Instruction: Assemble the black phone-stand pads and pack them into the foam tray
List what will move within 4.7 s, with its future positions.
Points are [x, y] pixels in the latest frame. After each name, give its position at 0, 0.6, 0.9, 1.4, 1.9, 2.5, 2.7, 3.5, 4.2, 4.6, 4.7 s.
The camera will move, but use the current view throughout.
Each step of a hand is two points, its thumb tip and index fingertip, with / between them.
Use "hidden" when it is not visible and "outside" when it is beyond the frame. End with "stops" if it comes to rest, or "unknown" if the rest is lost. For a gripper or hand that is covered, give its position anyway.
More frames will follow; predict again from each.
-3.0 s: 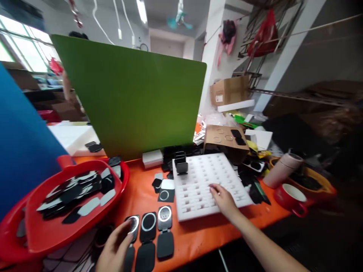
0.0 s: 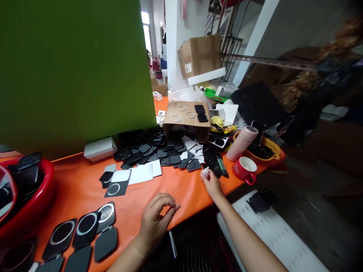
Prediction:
black folding phone stand: [106, 230] [106, 230] [99, 233] [124, 230] [107, 239] [64, 260] [64, 260] [64, 260] [108, 232] [101, 234] [100, 235]
black folding phone stand: [83, 244] [83, 244] [82, 239] [68, 234] [66, 256] stops
adhesive pad backing sheet: [118, 184] [118, 184] [118, 184] [118, 184] [120, 189] [109, 219] [108, 213] [74, 193] stops
black adhesive pad: hidden hidden hidden hidden hidden hidden hidden [157, 176] [133, 210] stops
left hand: [175, 207]/[174, 208] outside [87, 259]/[89, 239] [103, 216]/[99, 205] [112, 185]/[109, 188] [108, 214]/[108, 218] [108, 210]/[107, 215] [63, 205]/[71, 202] [140, 246]/[147, 228] stops
right hand: [203, 176]/[204, 170] [161, 217]/[161, 211] [94, 248]/[105, 219] [135, 215]/[138, 204] [126, 207]/[121, 205] [110, 225]/[101, 224] [111, 221]/[104, 220] [162, 176]/[165, 173] [138, 206]/[138, 203] stops

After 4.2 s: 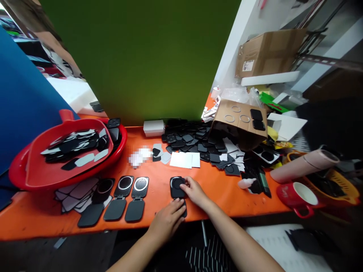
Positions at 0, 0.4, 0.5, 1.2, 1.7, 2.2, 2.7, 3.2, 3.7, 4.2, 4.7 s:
black folding phone stand: [179, 197] [177, 197] [177, 197] [177, 197] [177, 196] [180, 197] [206, 198] stops
adhesive pad backing sheet: [181, 159] [181, 159] [181, 159] [181, 159] [181, 159] [181, 159] [182, 159] [167, 184] [173, 204] [169, 187] [169, 182]
black adhesive pad: [179, 187] [178, 187] [178, 187] [178, 187] [177, 187] [178, 187] [192, 186] [206, 186] stops
black adhesive pad: hidden hidden hidden hidden hidden hidden hidden hidden hidden [201, 168] [191, 171]
left hand: [181, 218]/[188, 207] [181, 218]/[188, 208] [181, 218]/[188, 208] [181, 217]/[187, 208] [181, 218]/[187, 208] [181, 218]/[188, 210] [158, 210]/[161, 201] [168, 183]/[169, 177] [176, 198]/[175, 195] [166, 185]/[166, 184] [165, 186]/[163, 184]
right hand: [182, 186]/[182, 183] [181, 184]/[180, 182] [181, 184]/[180, 182] [180, 184]/[179, 182] [180, 184]/[178, 182] [184, 174]/[184, 178] [188, 161]/[194, 159] [182, 205]/[174, 194] [179, 197]/[175, 200] [211, 177]/[208, 170] [200, 176]/[197, 173]

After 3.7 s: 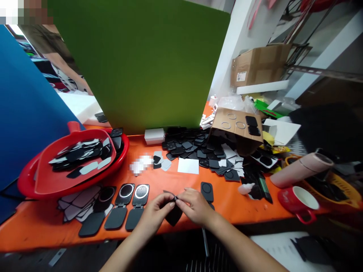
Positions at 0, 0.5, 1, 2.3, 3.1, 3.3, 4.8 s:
black folding phone stand: [138, 206] [138, 206] [138, 206] [138, 206] [137, 207] [138, 207] [168, 198]
adhesive pad backing sheet: [173, 209] [169, 194] [169, 188] [145, 163] [138, 162] stops
black adhesive pad: hidden [200, 174] [190, 176] [198, 169] [162, 176] [155, 175] [166, 189]
black adhesive pad: hidden hidden hidden [215, 156] [121, 204] [125, 202] [191, 214]
left hand: [175, 203]/[175, 200] [166, 191]/[166, 191] [165, 192]/[163, 191] [144, 167]/[143, 170] [135, 222]/[130, 207] [138, 223]/[135, 208] [177, 236]/[185, 219]
right hand: [179, 202]/[174, 206] [209, 181]/[206, 175] [198, 182]/[195, 178] [207, 172]/[217, 162] [161, 202]/[166, 181] [154, 201]/[157, 181] [171, 188]/[170, 186]

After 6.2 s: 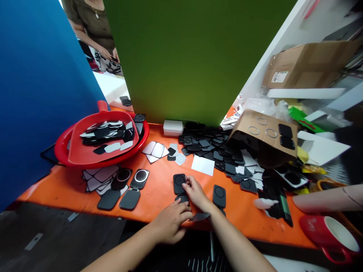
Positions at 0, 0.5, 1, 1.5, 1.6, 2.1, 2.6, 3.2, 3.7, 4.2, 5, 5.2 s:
black folding phone stand: [180, 194] [181, 194] [180, 194] [182, 194] [184, 194] [196, 181] stops
black folding phone stand: [134, 189] [134, 189] [134, 189] [134, 189] [134, 189] [134, 189] [138, 189] [186, 207] [190, 207] stops
black adhesive pad: [180, 184] [180, 184] [180, 184] [182, 184] [185, 184] [197, 178] stops
black adhesive pad: [200, 217] [200, 218] [199, 219] [197, 227] [191, 208] [185, 182] [191, 183] [183, 190] [185, 190] stops
left hand: [184, 230]/[195, 220] [183, 230]/[194, 220] [182, 231]/[193, 222] [187, 223]/[192, 217] [186, 212]/[188, 207] [164, 201]/[164, 189] [144, 194]/[140, 183] [185, 215]/[182, 197] [190, 215]/[186, 196] [191, 215]/[186, 196] stops
right hand: [185, 185]/[184, 181] [185, 184]/[184, 181] [184, 185]/[182, 182] [185, 173]/[185, 178] [190, 172]/[190, 177] [191, 186]/[193, 193] [193, 188]/[192, 188] [189, 194]/[187, 194] [191, 194]/[190, 195] stops

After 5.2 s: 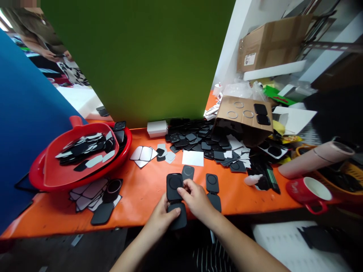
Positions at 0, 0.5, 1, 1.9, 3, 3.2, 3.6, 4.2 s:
black folding phone stand: [188, 174] [188, 174] [188, 174] [188, 174] [188, 180] [211, 195] [322, 243] [308, 237]
black folding phone stand: [176, 201] [177, 201] [173, 217] outside [335, 243] [335, 243] hidden hidden
black adhesive pad: [188, 172] [188, 172] [188, 172] [188, 172] [191, 174] [217, 182] hidden hidden
black adhesive pad: [175, 187] [176, 187] [173, 202] [292, 260] hidden hidden hidden hidden
left hand: [182, 208]/[179, 192] [178, 197]/[178, 191] [175, 204]/[178, 206] [279, 256]/[272, 263] [194, 184]/[184, 172] [218, 197]/[211, 187] [221, 205]/[216, 195] [222, 202]/[217, 184]
right hand: [181, 189]/[181, 191] [179, 188]/[184, 190] [181, 196]/[181, 205] [306, 269]/[286, 261] [313, 251]/[308, 249] [262, 232]/[252, 218] [331, 253]/[320, 256] [313, 244]/[307, 247]

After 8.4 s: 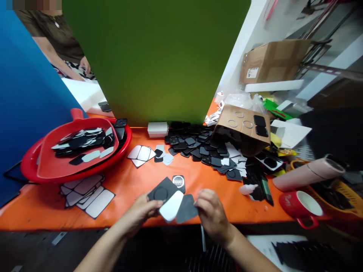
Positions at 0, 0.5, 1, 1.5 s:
black folding phone stand: [179, 186] [179, 195] [177, 193] [177, 192]
adhesive pad backing sheet: [168, 199] [145, 188] stops
black adhesive pad: [187, 209] [182, 183] [179, 185] [179, 184]
left hand: [165, 201]/[165, 200] [173, 214]/[178, 204] [179, 215]/[185, 207] [178, 215]/[185, 207]
right hand: [199, 206]/[193, 204] [187, 182]/[188, 183] [184, 182]/[184, 183] [184, 183]/[184, 183]

